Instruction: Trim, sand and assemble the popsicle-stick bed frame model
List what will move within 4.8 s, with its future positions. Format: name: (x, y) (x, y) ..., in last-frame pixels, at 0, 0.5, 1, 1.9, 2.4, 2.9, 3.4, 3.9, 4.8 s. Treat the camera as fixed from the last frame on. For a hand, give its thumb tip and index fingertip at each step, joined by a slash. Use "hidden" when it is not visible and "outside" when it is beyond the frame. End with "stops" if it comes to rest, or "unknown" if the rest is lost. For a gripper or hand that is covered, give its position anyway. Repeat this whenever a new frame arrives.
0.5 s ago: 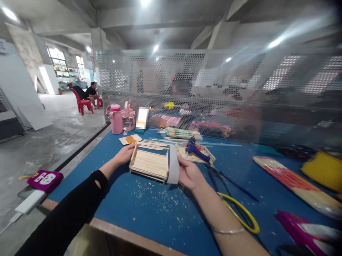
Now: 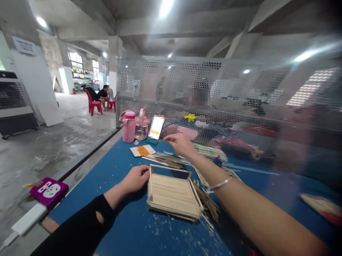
wooden stick bed frame model: (172, 193) (170, 190) (160, 177) (164, 179) (164, 179) (164, 179) (164, 179) (171, 179) (171, 181)
piece of sandpaper: (160, 140) (144, 151) stops
left hand: (151, 172)/(155, 175) (154, 172)/(151, 174) (149, 175)/(146, 175) (154, 184)/(149, 189) (153, 189)/(148, 177) (149, 181)/(145, 171) (152, 182)/(152, 186) (159, 185)/(158, 189) (161, 179)/(162, 182)
right hand: (166, 137)/(165, 135) (176, 145)/(175, 141) (223, 207)/(224, 211) outside (221, 201)/(207, 194) (204, 194)/(191, 183) (209, 218)/(209, 215) (195, 213)/(192, 216) (169, 210)/(166, 215)

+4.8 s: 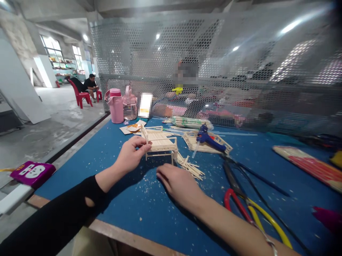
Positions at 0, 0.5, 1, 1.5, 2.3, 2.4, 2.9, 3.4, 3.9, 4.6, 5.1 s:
wooden stick bed frame model: (159, 144) (167, 142) (157, 144) (163, 147) (164, 144) (165, 144) (165, 145) (161, 147) (161, 147) (162, 146) (151, 135)
left hand: (150, 144)/(151, 147) (163, 147)/(159, 144) (148, 138)/(147, 143) (144, 134)/(148, 140) (138, 131)/(139, 134) (144, 137)/(141, 132) (148, 143)/(151, 145) (142, 134)/(143, 142) (157, 153)/(156, 151) (152, 143)/(154, 148) (144, 137)/(146, 138)
right hand: (159, 171)/(157, 176) (173, 154)/(170, 157) (170, 174)/(175, 180) (174, 155)/(169, 154) (176, 153)/(170, 148) (176, 152)/(171, 147) (175, 153)/(169, 148) (175, 154)/(169, 151) (171, 158)/(170, 146) (179, 152)/(170, 146) (174, 164)/(171, 167)

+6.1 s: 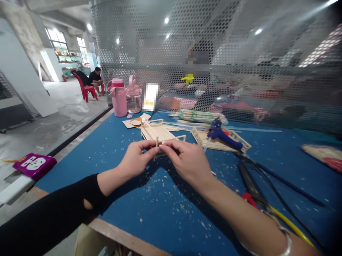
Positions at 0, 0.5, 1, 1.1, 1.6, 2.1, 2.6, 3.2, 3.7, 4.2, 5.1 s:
left hand: (161, 148)/(165, 148) (162, 151)/(163, 151) (161, 155)/(163, 154) (160, 156)/(163, 155) (159, 156)/(162, 155) (158, 156)/(161, 155) stops
right hand: (162, 145)/(159, 149) (162, 148)/(159, 151) (159, 150)/(159, 156) (157, 151)/(159, 156) (155, 154)/(160, 159) (155, 152)/(157, 158) (157, 152)/(160, 157) (157, 152)/(158, 155) (157, 153)/(158, 154) (158, 154)/(159, 158) (163, 155)/(164, 158)

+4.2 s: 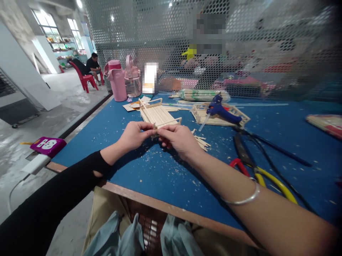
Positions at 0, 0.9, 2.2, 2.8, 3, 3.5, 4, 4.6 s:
pile of short wooden sticks: (201, 142) (201, 142) (201, 142) (201, 142) (201, 142) (198, 134) (187, 138) (183, 134)
left hand: (156, 131)/(158, 132) (157, 133)/(158, 133) (152, 127)/(155, 131) (155, 133)/(157, 132) (157, 125)/(158, 126) (155, 115)/(158, 115) (152, 117)/(155, 116) (152, 117)/(155, 117)
right hand: (156, 130)/(157, 133) (161, 130)/(162, 133) (199, 149)/(201, 153) (198, 138)/(197, 142) (193, 139)/(194, 143) (194, 125)/(194, 131) (199, 136)/(200, 141) (186, 142)/(183, 144)

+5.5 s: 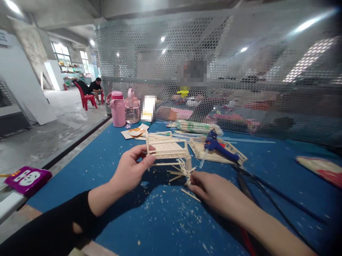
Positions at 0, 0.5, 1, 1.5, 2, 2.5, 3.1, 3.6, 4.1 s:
wooden stick bed frame model: (167, 148) (151, 147) (149, 150) stops
red and yellow handled scissors: (248, 203) (248, 203) (248, 203) (248, 203) (248, 203) (248, 203) (248, 203) (257, 239) (271, 216)
pile of short wooden sticks: (183, 174) (212, 195) stops
short wooden stick: hidden hidden hidden hidden (144, 140) (137, 138) (189, 181) (185, 181) hidden
left hand: (155, 156)/(155, 151) (150, 163)/(150, 162) (145, 173)/(141, 168) (194, 191)/(195, 195) (156, 160)/(158, 154) (140, 148)/(139, 150) (190, 185)/(198, 188) (188, 182)/(189, 190) (187, 178)/(183, 192)
right hand: (191, 183)/(193, 189) (211, 188)/(217, 198) (214, 190)/(217, 199) (252, 234)/(269, 250) (191, 181)/(186, 182) (180, 175)/(181, 181) (191, 174)/(190, 182) (227, 204)/(228, 196) (262, 242)/(259, 197)

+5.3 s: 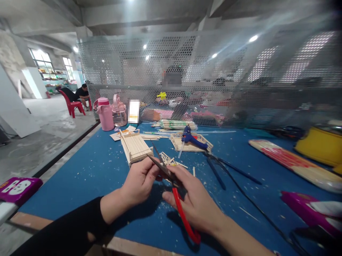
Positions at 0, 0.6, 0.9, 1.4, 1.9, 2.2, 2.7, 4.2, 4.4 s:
red and yellow handled scissors: (175, 185) (176, 188) (176, 188) (177, 189) (176, 188) (177, 188) (181, 164) (188, 165) (179, 169)
short wooden stick: hidden hidden hidden hidden hidden hidden (163, 168) (163, 166) (156, 158)
left hand: (160, 165)/(164, 171) (160, 167)/(165, 173) (160, 168)/(165, 175) (161, 171)/(167, 175) (160, 167)/(165, 172) (161, 168)/(167, 174) (158, 169)/(164, 172) (166, 166)/(167, 175) (159, 155)/(160, 160)
right hand: (162, 191)/(159, 171) (163, 198)/(160, 175) (163, 204)/(159, 177) (164, 191)/(160, 179) (162, 198)/(161, 175) (161, 199)/(161, 174) (163, 165)/(167, 154) (166, 168)/(172, 152) (163, 172)/(169, 156)

